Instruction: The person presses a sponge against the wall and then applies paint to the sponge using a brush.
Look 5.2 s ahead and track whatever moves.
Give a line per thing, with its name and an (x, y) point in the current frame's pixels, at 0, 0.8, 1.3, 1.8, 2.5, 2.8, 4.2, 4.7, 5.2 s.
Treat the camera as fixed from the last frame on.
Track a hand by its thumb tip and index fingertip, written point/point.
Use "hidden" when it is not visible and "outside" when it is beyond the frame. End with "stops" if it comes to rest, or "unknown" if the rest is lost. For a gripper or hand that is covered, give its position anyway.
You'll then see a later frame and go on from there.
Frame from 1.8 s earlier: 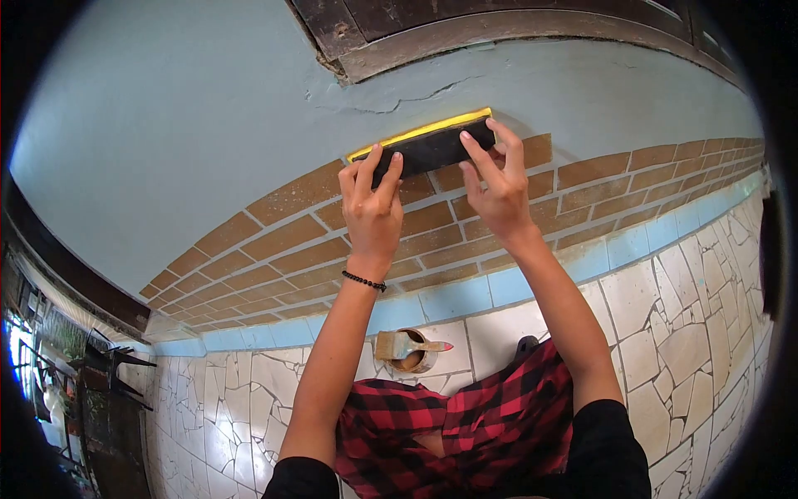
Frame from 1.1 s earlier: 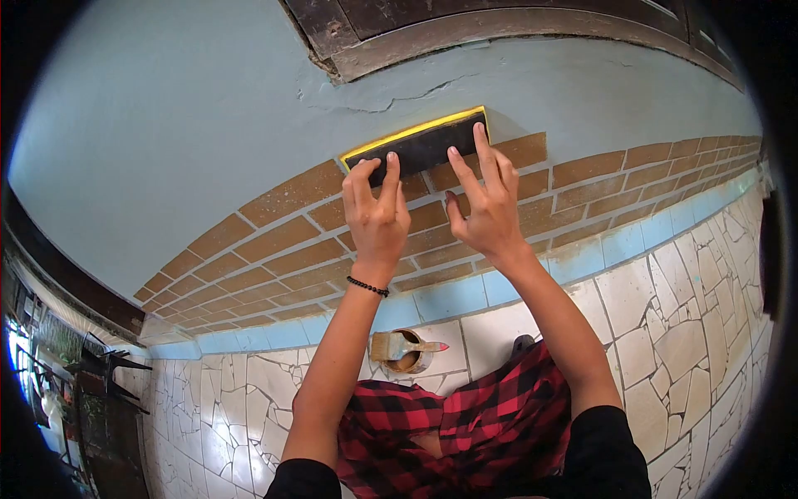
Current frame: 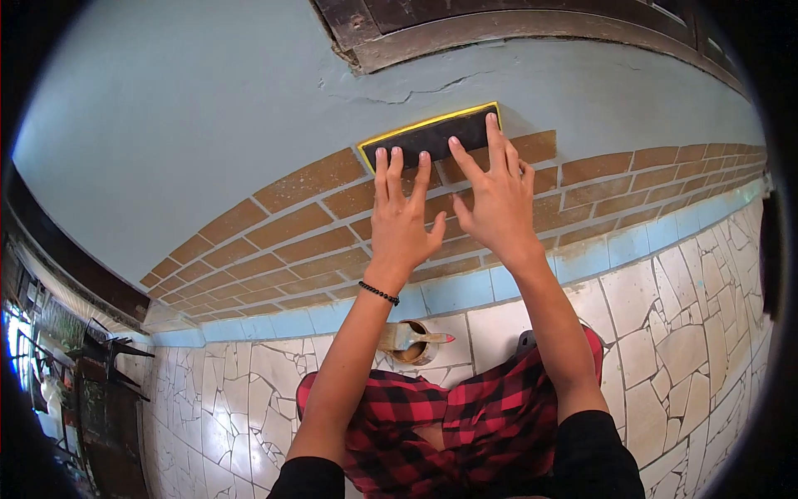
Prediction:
left hand: (439, 214)/(429, 154) (435, 216)/(429, 157) (440, 218)/(430, 159) (444, 217)/(429, 158) (442, 214)/(433, 156) (444, 219)/(430, 161) (439, 213)/(422, 157) (430, 208)/(420, 152) (423, 224)/(415, 179)
right hand: (464, 196)/(454, 143) (461, 196)/(455, 145) (462, 197)/(458, 146) (464, 194)/(456, 145) (462, 196)/(462, 150) (460, 199)/(461, 151) (458, 200)/(461, 151) (462, 191)/(460, 148) (471, 163)/(465, 151)

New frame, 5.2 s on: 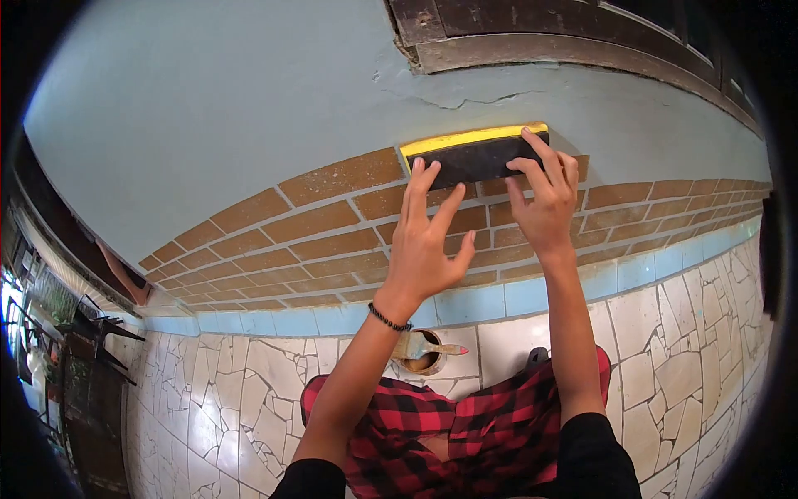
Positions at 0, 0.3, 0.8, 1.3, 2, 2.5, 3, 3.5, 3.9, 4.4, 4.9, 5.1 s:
yellow sponge with black backing: (475, 155) (475, 160) (485, 153) (609, 132) (379, 332) (340, 342) (341, 340) (346, 339) (370, 335) stops
paintbrush with pink-tipped handle: (425, 347) (425, 347) (425, 347) (425, 347) (425, 347) (425, 347) (424, 334) (420, 345) (420, 345) (429, 340) (442, 342) (448, 335)
left hand: (465, 235)/(464, 188) (386, 308)/(377, 289) (376, 308)/(362, 290) (389, 310)/(378, 293) (344, 314)/(386, 289) (314, 337)/(335, 319) (317, 339)/(334, 322) (318, 337)/(337, 322) (344, 332)/(363, 319) (354, 331)/(371, 322) stops
right hand: (514, 179)/(513, 167) (514, 180)/(511, 152) (535, 178)/(534, 134) (604, 176)/(616, 151) (412, 330)/(392, 338) (452, 337)/(454, 311) (443, 337)/(438, 326) (424, 348)/(420, 337) (423, 349)/(418, 335) (432, 343)/(426, 329) (454, 318)/(449, 317) (468, 309)/(463, 307)

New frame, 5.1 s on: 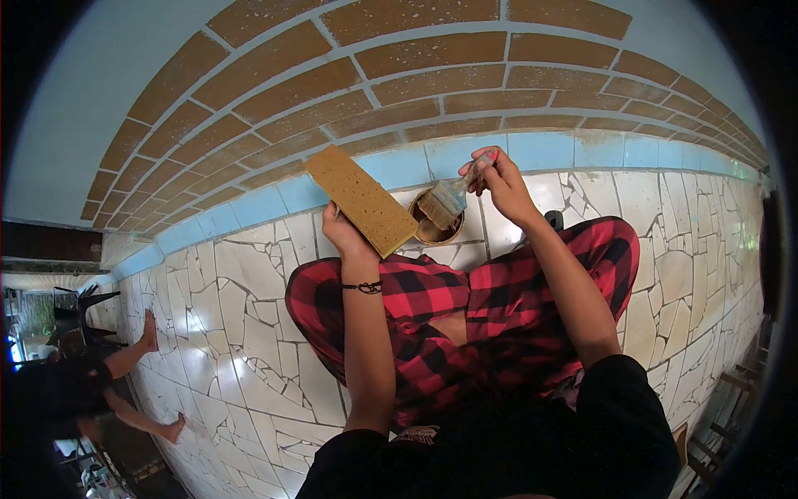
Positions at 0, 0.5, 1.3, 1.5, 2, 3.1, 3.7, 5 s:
yellow sponge with black backing: (360, 200) (370, 193) (389, 202) (419, 208) (439, 227) (447, 238) (436, 229) (441, 233)
paintbrush with pink-tipped handle: (455, 192) (458, 196) (471, 171) (470, 155) (507, 113) (534, 142) (545, 135) (528, 147)
left hand: (331, 201)/(353, 180) (341, 194)/(360, 176) (359, 199)/(385, 186) (391, 198)/(426, 190) (417, 207)/(455, 209) (424, 208)/(455, 211) (422, 212)/(452, 217) (424, 210)/(459, 219)
right hand: (479, 159)/(471, 157) (485, 164)/(479, 168) (496, 143)/(489, 150) (508, 101)/(495, 103) (547, 62)/(534, 55) (574, 90)/(562, 80) (586, 85)/(572, 77) (569, 91)/(555, 83)

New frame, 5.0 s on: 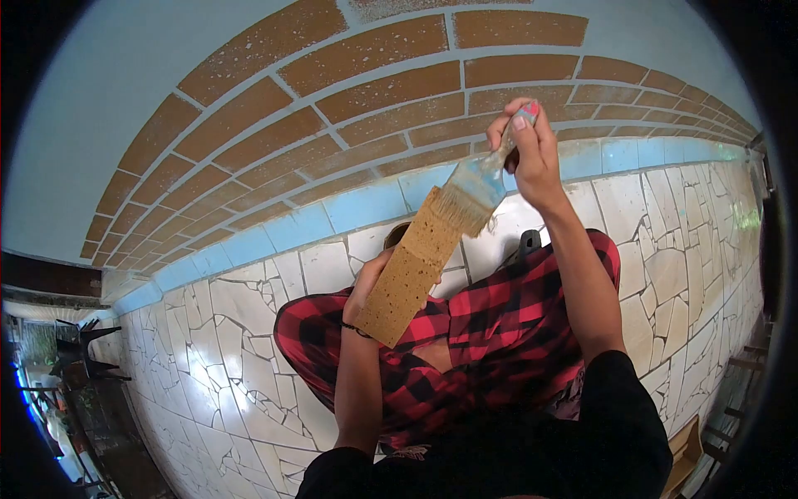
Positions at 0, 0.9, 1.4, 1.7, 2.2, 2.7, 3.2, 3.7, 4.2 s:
yellow sponge with black backing: (411, 267) (411, 279) (409, 260) (402, 258) (419, 255) (427, 256) (433, 258) (419, 246) (388, 237)
paintbrush with pink-tipped handle: (484, 177) (465, 198) (502, 164) (499, 162) (506, 162) (505, 163) (516, 157) (497, 158) (411, 283)
left hand: (393, 247)/(429, 251) (402, 245)/(433, 249) (392, 245)/(423, 248) (380, 242)/(417, 240) (396, 241)/(430, 236) (396, 239)/(420, 224) (405, 237)/(428, 223) (390, 231)/(414, 224) (365, 234)/(392, 222)
right hand: (520, 113)/(507, 107) (499, 143)/(488, 131) (542, 119)/(532, 110) (543, 120)/(534, 109) (550, 133)/(558, 128) (547, 133)/(552, 131) (556, 129)/(562, 125) (554, 130)/(539, 116) (423, 323)/(414, 314)

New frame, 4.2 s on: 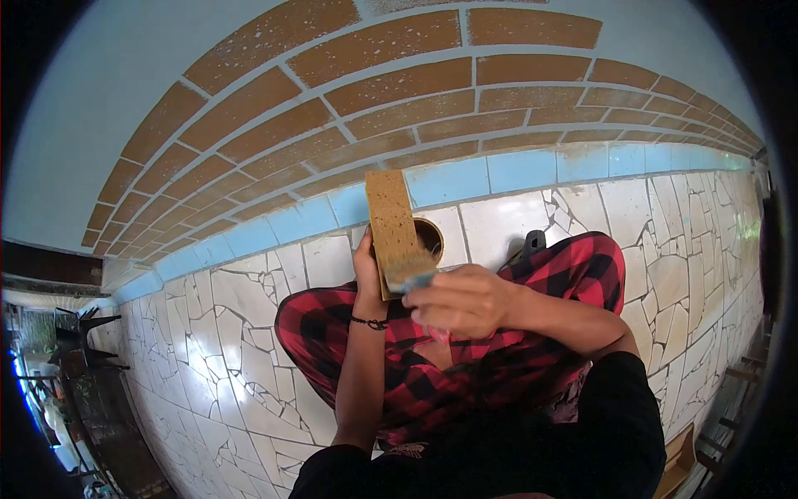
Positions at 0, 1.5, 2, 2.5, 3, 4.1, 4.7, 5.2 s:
yellow sponge with black backing: (393, 232) (357, 235) (313, 253) (319, 248) (319, 247) (327, 243) (395, 236) (403, 234)
paintbrush with pink-tipped handle: (416, 281) (459, 227) (411, 237) (410, 239) (418, 229) (437, 227) (448, 188) (421, 292)
left hand: (370, 229)/(398, 217) (323, 236)/(341, 220) (293, 264)/(302, 242) (296, 260)/(307, 237) (299, 260)/(307, 236) (301, 258)/(313, 233) (363, 235)/(383, 223) (374, 230)/(398, 221)
right hand: (427, 321)/(419, 311) (508, 211)/(507, 188) (412, 232)/(412, 219) (412, 238)/(413, 226) (427, 209)/(429, 203) (461, 188)/(460, 203) (500, 137)/(486, 138) (435, 333)/(437, 308)

